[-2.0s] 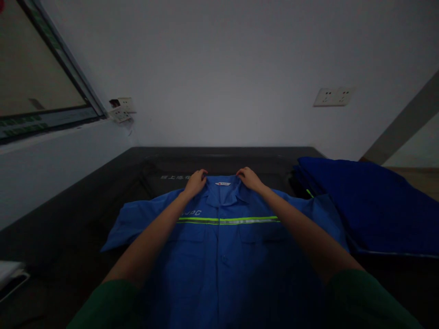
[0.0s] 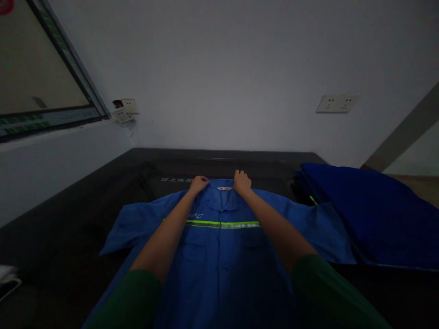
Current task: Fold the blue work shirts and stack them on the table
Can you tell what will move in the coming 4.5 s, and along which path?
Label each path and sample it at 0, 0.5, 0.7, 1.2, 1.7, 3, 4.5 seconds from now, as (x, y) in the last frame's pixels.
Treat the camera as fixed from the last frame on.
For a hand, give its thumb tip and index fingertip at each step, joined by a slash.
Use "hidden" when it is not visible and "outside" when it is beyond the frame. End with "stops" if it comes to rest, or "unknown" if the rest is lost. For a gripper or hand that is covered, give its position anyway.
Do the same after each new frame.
blue work shirt with reflective stripe: (219, 255) (222, 256) (222, 255) (222, 254) (222, 252) (225, 232) (225, 230)
left hand: (208, 181)/(208, 180) (207, 181)/(207, 181) (208, 180)/(207, 181) (208, 200)/(205, 188) (192, 189)/(192, 189) (144, 195)/(138, 197) (132, 224)/(125, 221)

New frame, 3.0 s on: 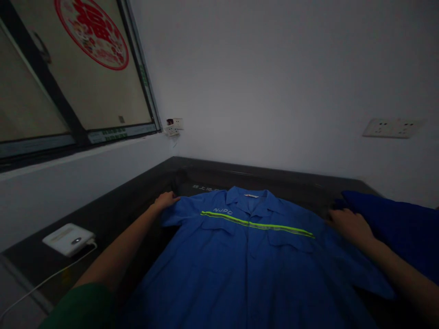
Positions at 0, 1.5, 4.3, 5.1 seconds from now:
blue work shirt with reflective stripe: (248, 250) (248, 248) (247, 263) (249, 263)
left hand: (180, 197)/(175, 198) (170, 221)/(165, 217) unknown

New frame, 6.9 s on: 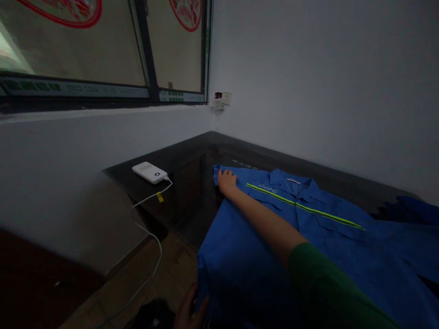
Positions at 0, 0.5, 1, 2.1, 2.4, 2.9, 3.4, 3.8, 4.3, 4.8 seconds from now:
blue work shirt with reflective stripe: (298, 233) (298, 239) (315, 256) (299, 246) (305, 247) (312, 254) (306, 251) (301, 247) (303, 249) (292, 240)
left hand: (210, 294)/(208, 287) (200, 296)/(196, 291) outside unknown
right hand: (223, 178)/(222, 171) (246, 158)/(244, 160) unknown

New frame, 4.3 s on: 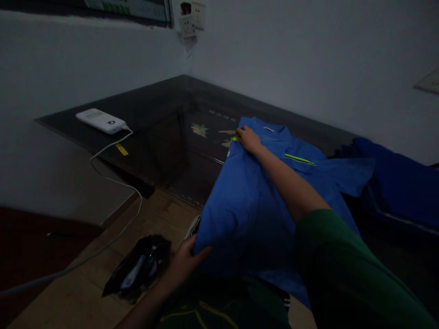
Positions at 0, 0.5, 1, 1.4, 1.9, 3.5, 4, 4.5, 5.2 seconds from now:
blue work shirt with reflective stripe: (268, 186) (262, 180) (262, 180) (263, 179) (262, 178) (260, 178) (261, 176) (264, 174) (265, 168)
left hand: (214, 246)/(213, 237) (193, 224)/(181, 208) (220, 226)/(224, 214) (205, 227)/(211, 215) (190, 200)/(192, 196) (204, 221)/(194, 206) (214, 248)/(211, 236) (212, 212)/(217, 214) (253, 116)/(247, 118)
right hand: (238, 136)/(235, 134) (241, 130)/(238, 128) (262, 146)/(252, 146) (264, 142)/(256, 142) (262, 138)/(256, 136) (263, 151)/(256, 149) (266, 153)/(257, 153) (275, 160)/(260, 154) (239, 177)/(236, 171)

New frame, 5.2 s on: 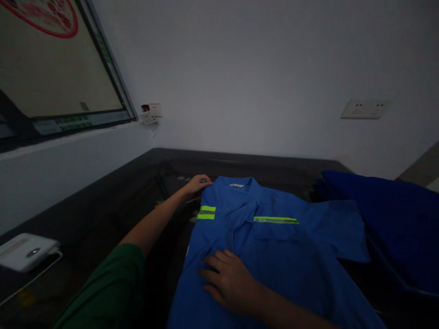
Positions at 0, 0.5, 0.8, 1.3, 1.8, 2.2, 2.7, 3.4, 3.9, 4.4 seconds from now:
blue work shirt with reflective stripe: (241, 252) (239, 253) (240, 254) (239, 256) (240, 258) (240, 254) (240, 256) (239, 260) stops
left hand: (214, 183)/(210, 184) (217, 183)/(215, 184) (211, 181)/(216, 179) (221, 197)/(217, 189) (225, 198)/(221, 189) (229, 202)/(229, 192) (228, 200)/(229, 192) (222, 220)/(228, 221) (226, 230)/(229, 227) (227, 228)/(226, 227)
right hand: (204, 292)/(201, 277) (205, 288)/(199, 276) (205, 286)/(200, 275) (247, 223)/(241, 214) (252, 229)/(248, 228) (256, 206)/(259, 202) (265, 200)/(260, 194) (242, 229)/(236, 225) (233, 228)/(231, 227) (236, 238)/(233, 237)

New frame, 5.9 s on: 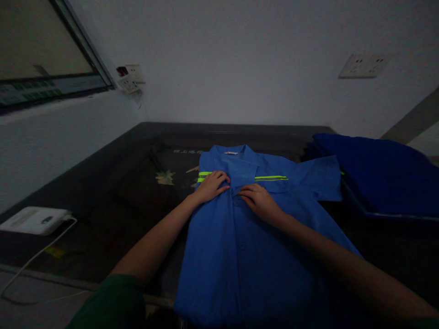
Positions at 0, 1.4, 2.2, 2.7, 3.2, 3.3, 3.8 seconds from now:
left hand: (229, 188)/(230, 184) (230, 185)/(230, 185) (232, 189)/(232, 182) (221, 174)/(222, 168) (232, 184)/(238, 175) stops
right hand: (242, 197)/(235, 195) (244, 198)/(241, 198) (241, 196)/(234, 196) (231, 180)/(227, 175) (238, 179)/(237, 167) (240, 178)/(239, 167) (233, 205)/(228, 198)

